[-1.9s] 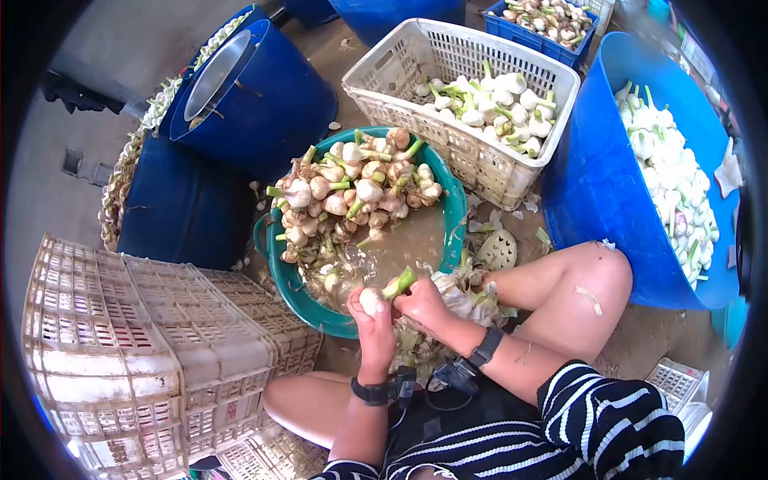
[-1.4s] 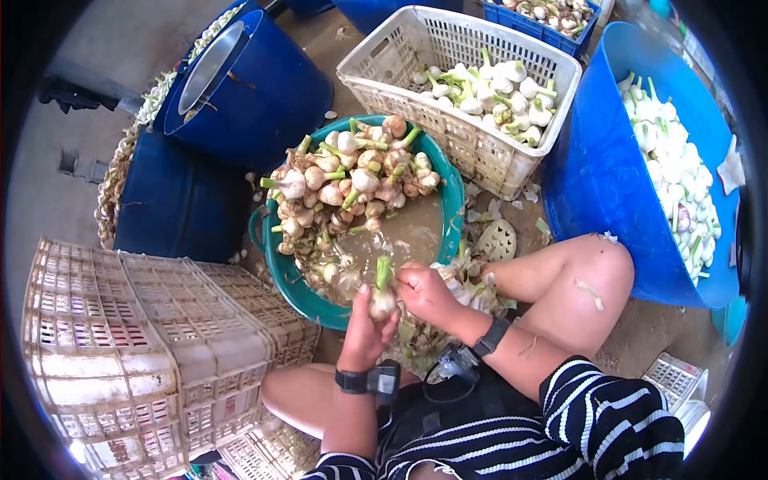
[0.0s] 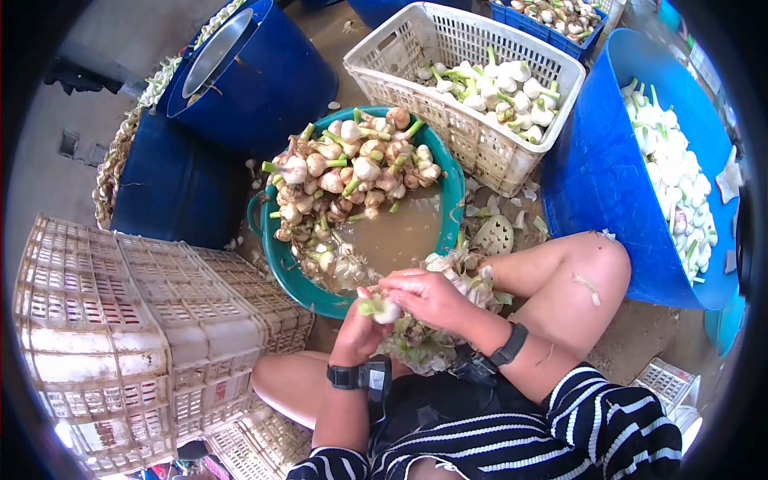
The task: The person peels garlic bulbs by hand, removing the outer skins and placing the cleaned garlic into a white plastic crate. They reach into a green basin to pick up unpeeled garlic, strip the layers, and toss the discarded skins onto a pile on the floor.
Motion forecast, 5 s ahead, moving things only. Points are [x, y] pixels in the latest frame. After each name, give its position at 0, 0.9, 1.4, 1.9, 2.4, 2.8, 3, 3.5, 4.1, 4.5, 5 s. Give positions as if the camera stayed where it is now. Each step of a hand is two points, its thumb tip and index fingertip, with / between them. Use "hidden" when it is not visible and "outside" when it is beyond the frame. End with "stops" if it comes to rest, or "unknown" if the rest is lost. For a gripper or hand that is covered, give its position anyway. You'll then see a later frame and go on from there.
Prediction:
garlic bulb with green stem: [384, 310] [393, 314] [461, 180] hidden hidden hidden hidden hidden hidden hidden hidden
garlic bulb with green stem: hidden hidden hidden [355, 238] [367, 275] [370, 289] [370, 281] [376, 304] [384, 304] [324, 288] [360, 297]
left hand: [355, 282]/[387, 288] [417, 322]/[353, 258] [330, 282]/[300, 257] [335, 255]/[347, 248] [348, 272]/[364, 265] [337, 267]/[379, 278] [339, 270]/[375, 265] [341, 269]/[391, 275] [371, 295]/[376, 286] [281, 283]/[307, 262] [363, 310]/[364, 311]
right hand: [400, 284]/[392, 267] [397, 284]/[392, 270] [458, 167]/[413, 167] [355, 211]/[359, 210] [384, 274]/[381, 273] [385, 278]/[375, 276] [380, 269]/[378, 268] [393, 288]/[384, 287] [403, 242]/[391, 251] [431, 318]/[432, 323] [385, 296]/[392, 292]

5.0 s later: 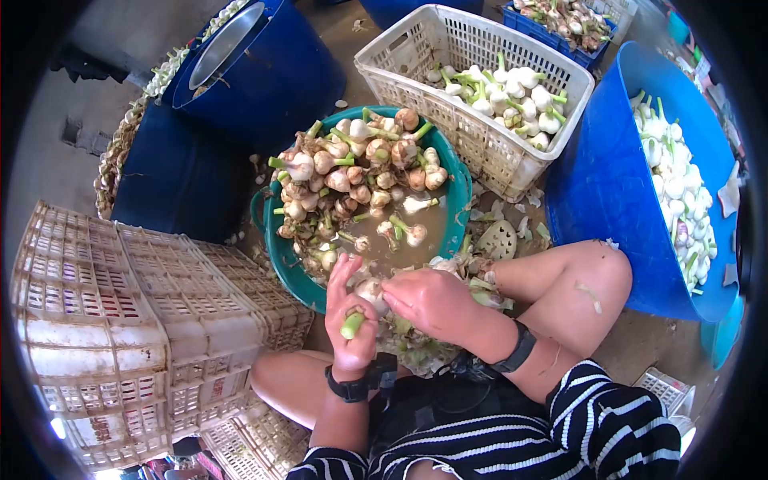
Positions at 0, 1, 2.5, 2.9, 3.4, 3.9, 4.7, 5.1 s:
garlic bulb with green stem: [367, 298] [383, 296] [368, 286] [362, 285] [568, 86] hidden hidden hidden
garlic bulb with long green stem: [415, 234] [415, 234] [415, 234] [415, 234] [396, 233] [353, 280] [373, 287] [367, 306]
left hand: [371, 311]/[371, 312] [387, 313]/[384, 313] [344, 293]/[354, 275] [321, 292]/[344, 270] [345, 274]/[353, 272] [350, 276]/[342, 264] [342, 274]/[382, 278] [335, 278]/[380, 278]
right hand: [393, 298]/[400, 294] [404, 302]/[411, 298] [424, 302]/[432, 302] [405, 282]/[406, 287] [389, 233]/[398, 229] [377, 279]/[372, 275] [389, 274]/[387, 282] [400, 269]/[385, 277]

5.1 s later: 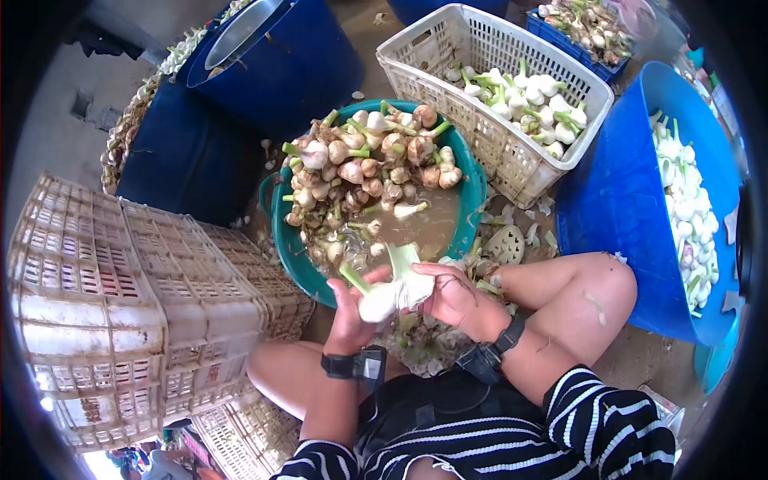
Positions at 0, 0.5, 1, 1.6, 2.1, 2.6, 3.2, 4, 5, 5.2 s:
garlic bulb with long green stem: [377, 301] [348, 306] [361, 285] hidden hidden hidden hidden hidden hidden hidden
garlic bulb with short pale stem: [404, 210] [404, 210] [404, 210] [360, 247] [382, 278] [387, 276] [390, 283] [389, 312] [350, 283] [333, 281]
left hand: [345, 270]/[390, 273] [325, 280]/[343, 280] [332, 277]/[347, 265] [341, 245]/[357, 244] [361, 266]/[385, 269] [367, 263]/[381, 265] [362, 258]/[399, 277] [370, 284]/[415, 300] [331, 271]/[337, 243] [321, 273]/[329, 251]
right hand: [413, 266]/[397, 273] [446, 282]/[431, 292] [416, 285]/[421, 283] [368, 227]/[365, 228] [393, 276]/[390, 271] [402, 272]/[401, 277] [405, 274]/[414, 283] [409, 287]/[406, 289] [456, 282]/[461, 283] [444, 325]/[451, 313]

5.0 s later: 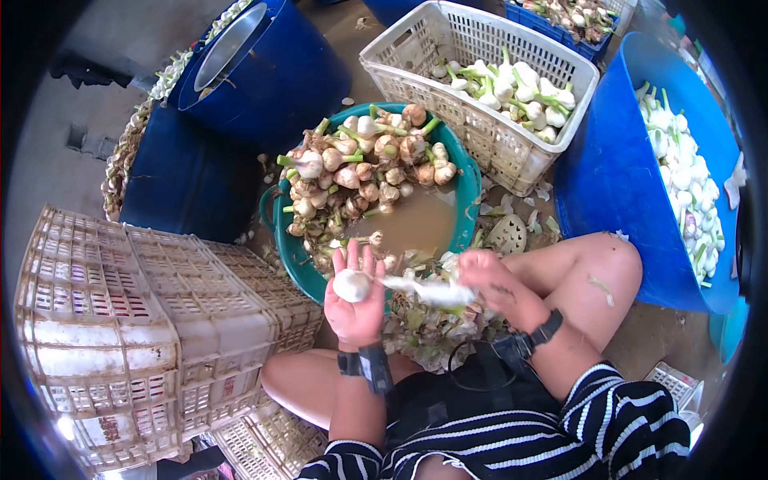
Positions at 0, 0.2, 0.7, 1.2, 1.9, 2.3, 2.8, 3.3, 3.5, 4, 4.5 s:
garlic bulb with short pale stem: [352, 286] [337, 286] [354, 286] [701, 208] hidden hidden hidden hidden hidden hidden hidden
small garlic bulb with green stem: [389, 262] [389, 262] [389, 262] [388, 245] [416, 274] [407, 281] [397, 286] [398, 288] [388, 282] [410, 271] [403, 281]
left hand: [333, 275]/[337, 248] [325, 279]/[331, 257] [327, 279]/[350, 256] [373, 226]/[379, 227] [424, 282]/[408, 243] [420, 285]/[405, 258] [381, 258]/[413, 274] [375, 282]/[404, 266] [383, 285]/[389, 259] [411, 286]/[404, 263] [398, 277]/[405, 265]
right hand: [457, 275]/[463, 276] [449, 319]/[455, 307] [412, 305]/[422, 307] [502, 190]/[460, 193] [419, 268]/[419, 266] [423, 268]/[417, 268] [415, 286]/[409, 286] [447, 258]/[447, 262] [450, 297]/[456, 286] [423, 292]/[430, 292] [421, 280]/[425, 293]

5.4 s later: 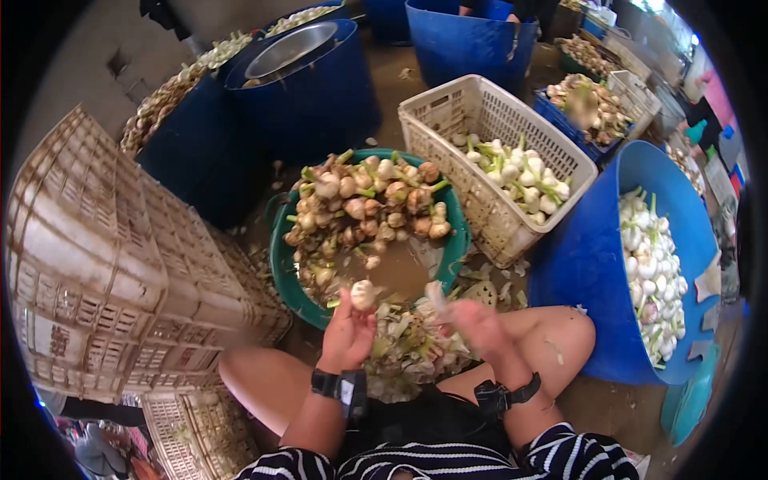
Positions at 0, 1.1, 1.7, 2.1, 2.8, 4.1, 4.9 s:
white garlic bulb: hidden hidden hidden hidden [321, 292] [351, 277] [341, 278]
left hand: [344, 289]/[357, 289] [364, 303]/[357, 298] [333, 293]/[346, 294] [328, 294]/[345, 295] [303, 292]/[315, 294] [346, 286]/[351, 284] [318, 257]/[335, 267]
right hand: [462, 318]/[455, 318] [398, 309]/[396, 319] [383, 293]/[385, 311] [378, 290]/[367, 303] [320, 278]/[319, 274] [424, 290]/[407, 286] [388, 247]/[362, 265]

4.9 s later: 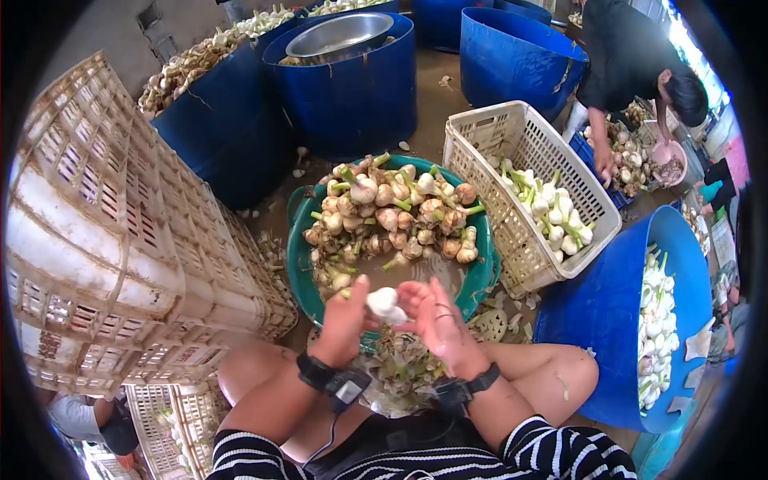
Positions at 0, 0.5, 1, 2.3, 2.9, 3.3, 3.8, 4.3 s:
round white garlic bulb: hidden [398, 262] [386, 315] [385, 304] [388, 315] [384, 309] [380, 308] [389, 309]
left hand: [361, 277]/[376, 289] [358, 280]/[366, 281] [382, 292]/[391, 303] [368, 284]/[370, 299] [375, 298]/[370, 305] [370, 301]/[378, 301] stops
right hand: [442, 282]/[412, 296] [391, 258]/[393, 258] [392, 324]/[392, 330] [408, 318]/[400, 313] [400, 325]/[402, 329] [400, 319]/[404, 314] [414, 315]/[419, 316] [424, 295]/[404, 304]

